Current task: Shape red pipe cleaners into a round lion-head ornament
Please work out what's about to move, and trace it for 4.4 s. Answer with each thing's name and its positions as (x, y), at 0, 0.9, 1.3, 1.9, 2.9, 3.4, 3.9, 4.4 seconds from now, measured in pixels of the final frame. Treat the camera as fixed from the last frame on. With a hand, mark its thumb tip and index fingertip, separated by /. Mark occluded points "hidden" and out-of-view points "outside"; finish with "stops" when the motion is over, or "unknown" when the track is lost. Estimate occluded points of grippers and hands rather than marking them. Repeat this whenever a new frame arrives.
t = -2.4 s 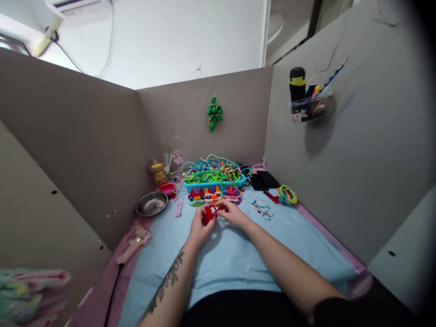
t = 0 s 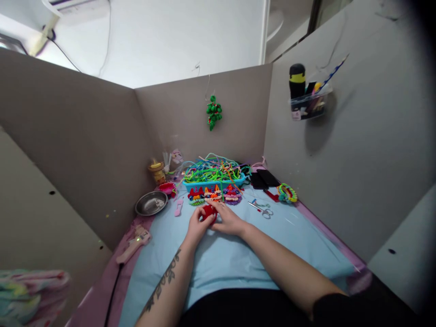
left hand: (213, 216)/(206, 217) (212, 213)/(205, 216) (211, 212)/(205, 215) (212, 213)/(206, 215) (206, 212)/(201, 205) (202, 211)/(196, 205) (207, 212)/(200, 207) (210, 215)/(204, 209)
right hand: (213, 226)/(207, 202) (212, 220)/(212, 208) (214, 217)/(214, 218) (217, 214)/(214, 213) (213, 216)/(214, 216) (215, 222)/(217, 221) (212, 214)/(214, 213) (212, 212)/(216, 208)

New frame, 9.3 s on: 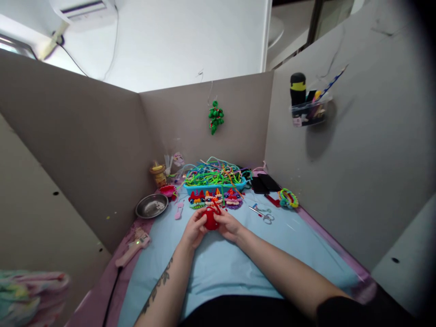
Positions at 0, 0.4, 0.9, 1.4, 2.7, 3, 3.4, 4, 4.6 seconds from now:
left hand: (206, 215)/(206, 210) (210, 218)/(208, 212) (207, 215)/(204, 210) (217, 225)/(215, 220) (211, 218)/(206, 210) (213, 220)/(206, 206) (209, 217)/(200, 204) stops
right hand: (213, 216)/(210, 209) (213, 213)/(215, 215) (211, 214)/(212, 210) (213, 215)/(215, 216) stops

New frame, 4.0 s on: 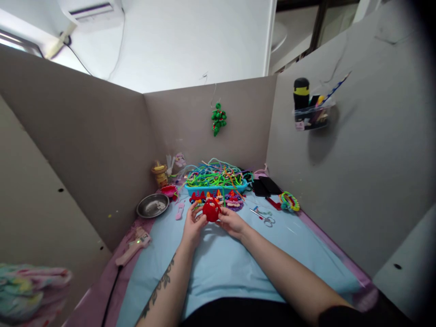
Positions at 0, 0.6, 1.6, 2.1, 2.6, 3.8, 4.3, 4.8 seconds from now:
round red pipe-cleaner ornament: (211, 212) (209, 213) (213, 221) (216, 224) (214, 221) (218, 225) (221, 229) (214, 221)
left hand: (206, 215)/(197, 203) (207, 217)/(200, 204) (214, 224)/(215, 213) (216, 224)/(215, 216) (213, 221)/(211, 214) (214, 225)/(213, 217) (216, 228)/(216, 220) (211, 220)/(210, 213)
right hand: (217, 215)/(215, 212) (215, 217)/(215, 216) (218, 215)/(222, 218) (217, 216)/(217, 210) (217, 211)/(215, 219) (223, 227)/(219, 225) (224, 227)/(221, 223) (222, 217)/(216, 214)

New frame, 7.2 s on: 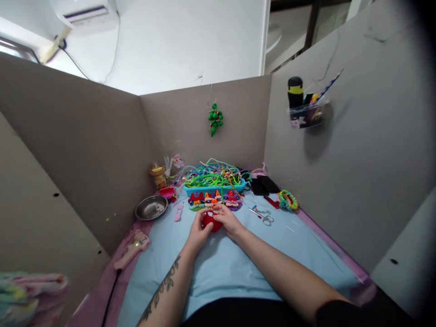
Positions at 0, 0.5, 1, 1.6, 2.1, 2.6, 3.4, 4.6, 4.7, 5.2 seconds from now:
left hand: (214, 223)/(210, 211) (212, 222)/(208, 210) (216, 226)/(213, 214) (207, 218)/(202, 205) (204, 215)/(198, 205) (211, 222)/(204, 207) (213, 224)/(203, 208) (210, 221)/(197, 204) stops
right hand: (213, 218)/(215, 209) (212, 216)/(216, 207) (216, 215)/(216, 215) (217, 209)/(214, 210) (214, 217)/(215, 219) (215, 216)/(218, 220) (215, 214)/(215, 216) (218, 219)/(215, 216) (218, 218)/(214, 216) (217, 221)/(211, 215)

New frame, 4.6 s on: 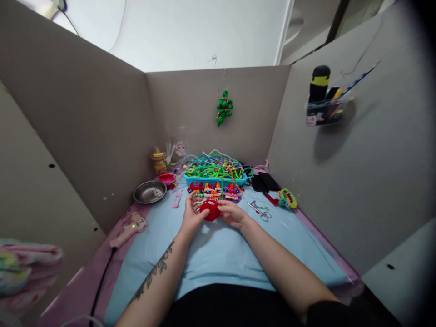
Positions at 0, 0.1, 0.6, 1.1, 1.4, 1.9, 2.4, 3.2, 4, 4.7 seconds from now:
round red pipe-cleaner ornament: (211, 211) (210, 211) (210, 210) (213, 214) (213, 215) (212, 216) (210, 212) (210, 202) (204, 206) (206, 205)
left hand: (209, 210)/(197, 192) (208, 209)/(196, 193) (207, 208)/(198, 195) (210, 211)/(202, 195) (212, 212)/(204, 195) (211, 213)/(204, 195) (206, 207)/(199, 194) (205, 204)/(200, 198) (198, 200)/(200, 198) (205, 205)/(201, 197)

